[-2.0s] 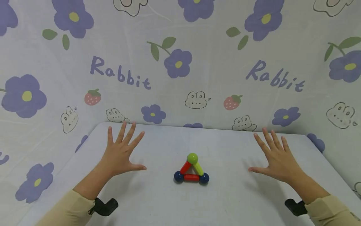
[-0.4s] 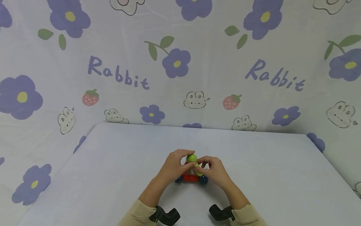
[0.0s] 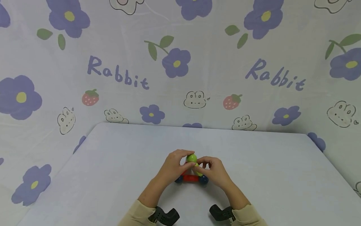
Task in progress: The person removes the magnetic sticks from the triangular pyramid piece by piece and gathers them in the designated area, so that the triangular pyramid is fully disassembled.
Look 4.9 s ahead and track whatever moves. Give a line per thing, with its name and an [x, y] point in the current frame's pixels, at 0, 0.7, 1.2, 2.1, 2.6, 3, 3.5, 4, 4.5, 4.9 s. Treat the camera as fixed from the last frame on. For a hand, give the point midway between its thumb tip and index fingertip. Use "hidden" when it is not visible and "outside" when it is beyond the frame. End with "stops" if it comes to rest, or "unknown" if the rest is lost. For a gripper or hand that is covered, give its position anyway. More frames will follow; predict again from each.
green magnetic ball: [192, 159] [191, 158] [184, 155] [174, 156] [172, 158] [172, 159] [172, 162] [172, 164] [173, 167] [173, 167]
red magnetic stick: [191, 178] [191, 179] [193, 178] [196, 175] [200, 174] [201, 174] [202, 174] stops
yellow-green magnetic stick: [198, 169] [198, 169] [199, 166] [215, 164] [220, 165] [223, 167] [225, 168] stops
yellow-green magnetic stick: hidden hidden [193, 164] [197, 165] [199, 163] [201, 163] stops
dark blue magnetic ball: [179, 179] [178, 180] [180, 181] [185, 180] [188, 179] [189, 179] [191, 180] [192, 180] stops
dark blue magnetic ball: [204, 180] [203, 179] [205, 178] [207, 171] [210, 170] [211, 169] [213, 170] stops
left hand: [197, 154] [196, 154] [189, 151] [180, 151] [179, 153] [178, 155] [177, 158] [178, 160] [178, 162] [178, 163]
right hand: [196, 161] [196, 161] [199, 160] [217, 156] [223, 157] [225, 160] [226, 161] stops

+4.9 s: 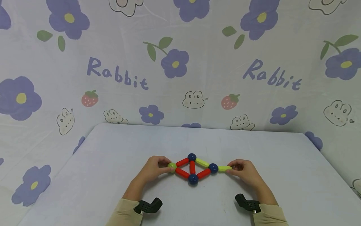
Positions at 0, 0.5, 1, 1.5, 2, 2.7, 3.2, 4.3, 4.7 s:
red magnetic stick: [182, 173] [182, 173] [182, 173] [182, 173] [182, 174] [179, 171] [178, 174] [178, 184] [180, 185]
right hand: [226, 163] [225, 157] [209, 156] [196, 159] [184, 163] [180, 165] [179, 169] [177, 179] [181, 161]

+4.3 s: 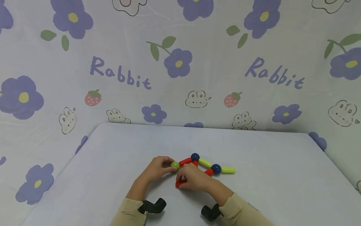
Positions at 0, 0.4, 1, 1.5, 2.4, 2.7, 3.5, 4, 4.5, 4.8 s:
green magnetic ball: [175, 166] [175, 166] [176, 167] [176, 167] [174, 168] [170, 168] [161, 167] [151, 152] [154, 145] [157, 142]
red magnetic stick: [208, 173] [208, 173] [208, 173] [208, 173] [208, 173] [208, 173] [208, 173] [206, 176] [204, 179] [204, 180]
yellow-green magnetic stick: [228, 170] [228, 170] [228, 170] [228, 170] [228, 170] [228, 170] [228, 170] [228, 170] [231, 177] [231, 177]
left hand: [180, 161] [180, 161] [180, 162] [180, 162] [179, 164] [175, 163] [167, 162] [158, 147] [160, 141] [163, 138]
right hand: [181, 178] [184, 160] [185, 160] [185, 160] [185, 157] [185, 156] [187, 156] [193, 175] [197, 177] [198, 177]

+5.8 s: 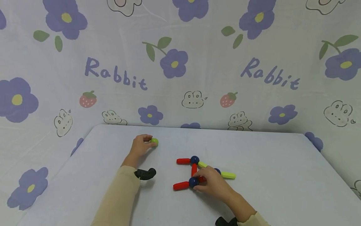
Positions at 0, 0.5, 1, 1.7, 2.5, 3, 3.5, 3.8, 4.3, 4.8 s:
red magnetic stick: [181, 186] [181, 186] [181, 186] [181, 186] [182, 185] [179, 185] [167, 174] [160, 170] [140, 159] [137, 152]
left hand: [160, 137] [166, 143] [187, 172] [188, 179] [188, 179] [185, 178] [174, 168] [167, 165] [149, 155] [145, 149]

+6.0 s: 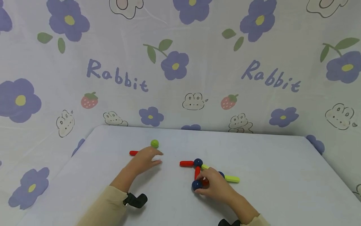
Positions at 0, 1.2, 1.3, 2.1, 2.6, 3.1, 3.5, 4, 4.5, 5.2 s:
red magnetic stick: [187, 164] [187, 166] [187, 166] [186, 167] [184, 169] [165, 163] [141, 159] [135, 160] stops
red magnetic stick: [205, 182] [211, 182] [211, 182] [213, 186] [211, 188] [218, 189] stops
red magnetic stick: [197, 173] [199, 176] [199, 176] [200, 181] [199, 182] [205, 184] stops
yellow-green magnetic stick: [206, 167] [209, 170] [208, 170] [209, 173] [208, 175] [214, 176] stops
dark blue magnetic ball: [197, 186] [200, 188] [200, 188] [204, 194] [203, 196] [209, 197] stops
dark blue magnetic ball: [198, 163] [200, 166] [200, 166] [197, 170] [196, 171] [200, 171] stops
left hand: [166, 155] [186, 161] [186, 161] [185, 163] [184, 164] [166, 159] [146, 155] [139, 156] stops
right hand: [198, 179] [196, 160] [196, 160] [195, 165] [194, 167] [200, 168] [200, 167] [200, 167] [200, 167] [214, 179]

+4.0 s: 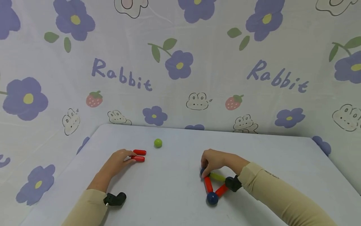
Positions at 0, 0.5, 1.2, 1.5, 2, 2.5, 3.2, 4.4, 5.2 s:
red magnetic stick: [221, 190] [221, 190] [221, 190] [222, 190] [216, 191] [212, 187] [211, 187] [214, 199] [215, 198]
red magnetic stick: [208, 185] [208, 185] [208, 185] [208, 185] [205, 181] [204, 176] stops
yellow-green magnetic stick: hidden hidden hidden [247, 179] [245, 186] [245, 190] [244, 190] [245, 192] [235, 191]
yellow-green magnetic stick: [218, 178] [218, 178] [218, 178] [218, 178] [214, 175] [213, 172] [212, 172] [217, 175] hidden
dark blue magnetic ball: [212, 198] [212, 198] [212, 198] [212, 198] [205, 195] [201, 188] [201, 188] [194, 183] [194, 183]
dark blue magnetic ball: [204, 172] [204, 172] [205, 172] [205, 172] [204, 170] [206, 166] [206, 166] [210, 167] hidden
left hand: [143, 155] [142, 155] [143, 154] [158, 160] [197, 182] [204, 182] [204, 182] [198, 177] [198, 177]
right hand: [203, 168] [203, 168] [217, 180] [218, 186] [214, 186] [211, 182] [209, 181] [211, 194] [202, 172]

